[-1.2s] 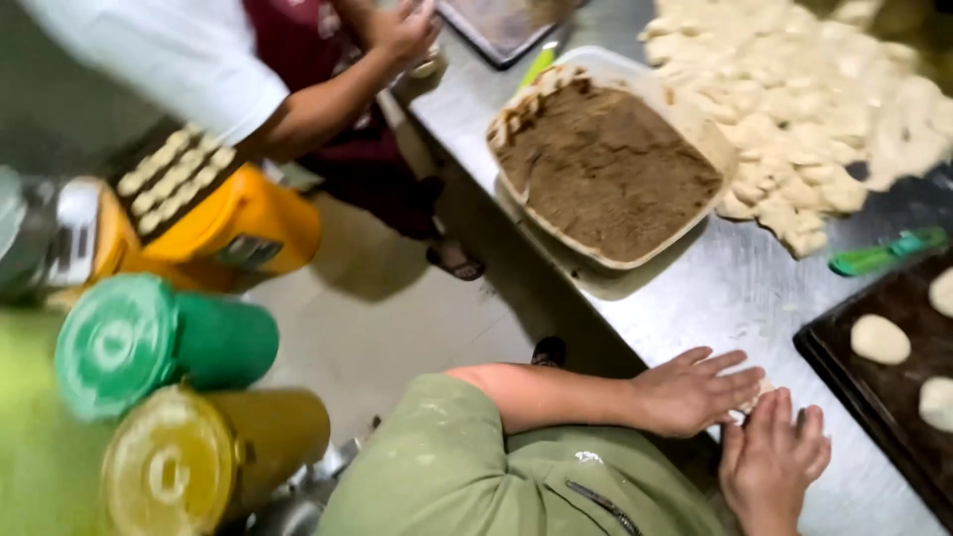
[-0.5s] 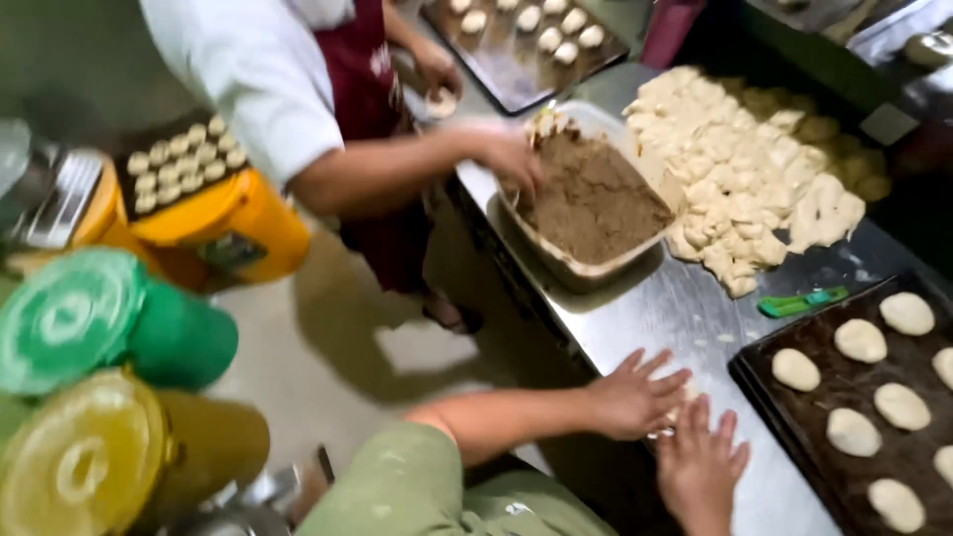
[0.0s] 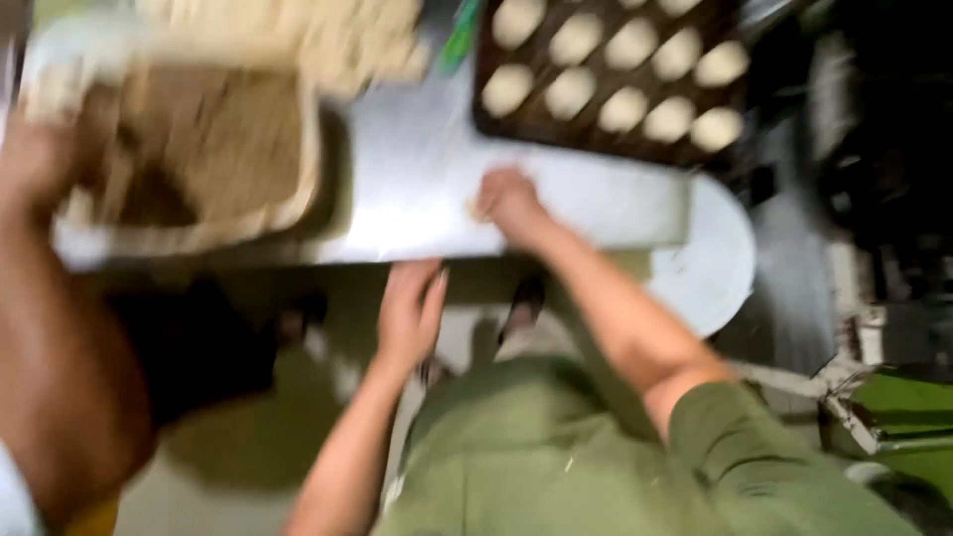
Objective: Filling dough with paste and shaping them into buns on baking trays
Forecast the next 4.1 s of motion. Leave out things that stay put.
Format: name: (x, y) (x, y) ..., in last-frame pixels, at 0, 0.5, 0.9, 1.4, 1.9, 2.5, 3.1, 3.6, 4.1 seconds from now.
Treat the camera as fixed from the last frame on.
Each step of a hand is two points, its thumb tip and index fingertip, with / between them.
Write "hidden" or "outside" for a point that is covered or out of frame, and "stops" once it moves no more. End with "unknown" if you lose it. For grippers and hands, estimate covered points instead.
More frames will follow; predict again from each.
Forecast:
round filled dough bun: (481, 205) (733, 6) outside stops
left hand: (443, 275)/(442, 254) (528, 203)/(518, 174) (550, 161)/(526, 122) (541, 161)/(507, 115) (537, 169)/(503, 124) (474, 189)/(449, 129) outside (571, 51)/(534, 11) (563, 98)/(538, 64)
right hand: (483, 186)/(483, 188) (735, 32)/outside (710, 29)/outside (671, 2)/outside outside outside (576, 26)/outside (598, 56)/(622, 18) (554, 148)/(567, 97)

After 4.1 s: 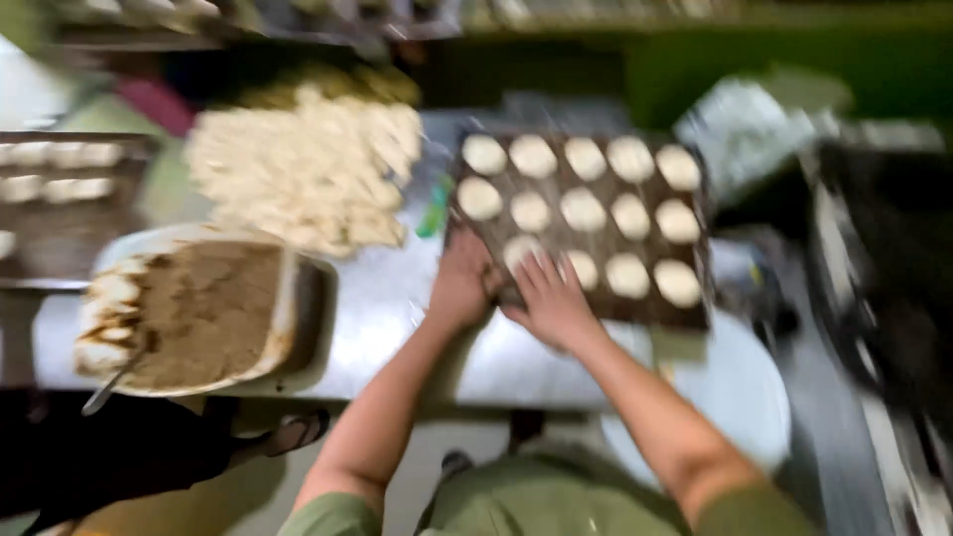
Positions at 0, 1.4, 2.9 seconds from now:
left hand: (509, 270)/(488, 240) (624, 275)/(630, 223) outside
right hand: (503, 311)/(517, 266) (626, 241)/(649, 207) (120, 96)/(124, 72)

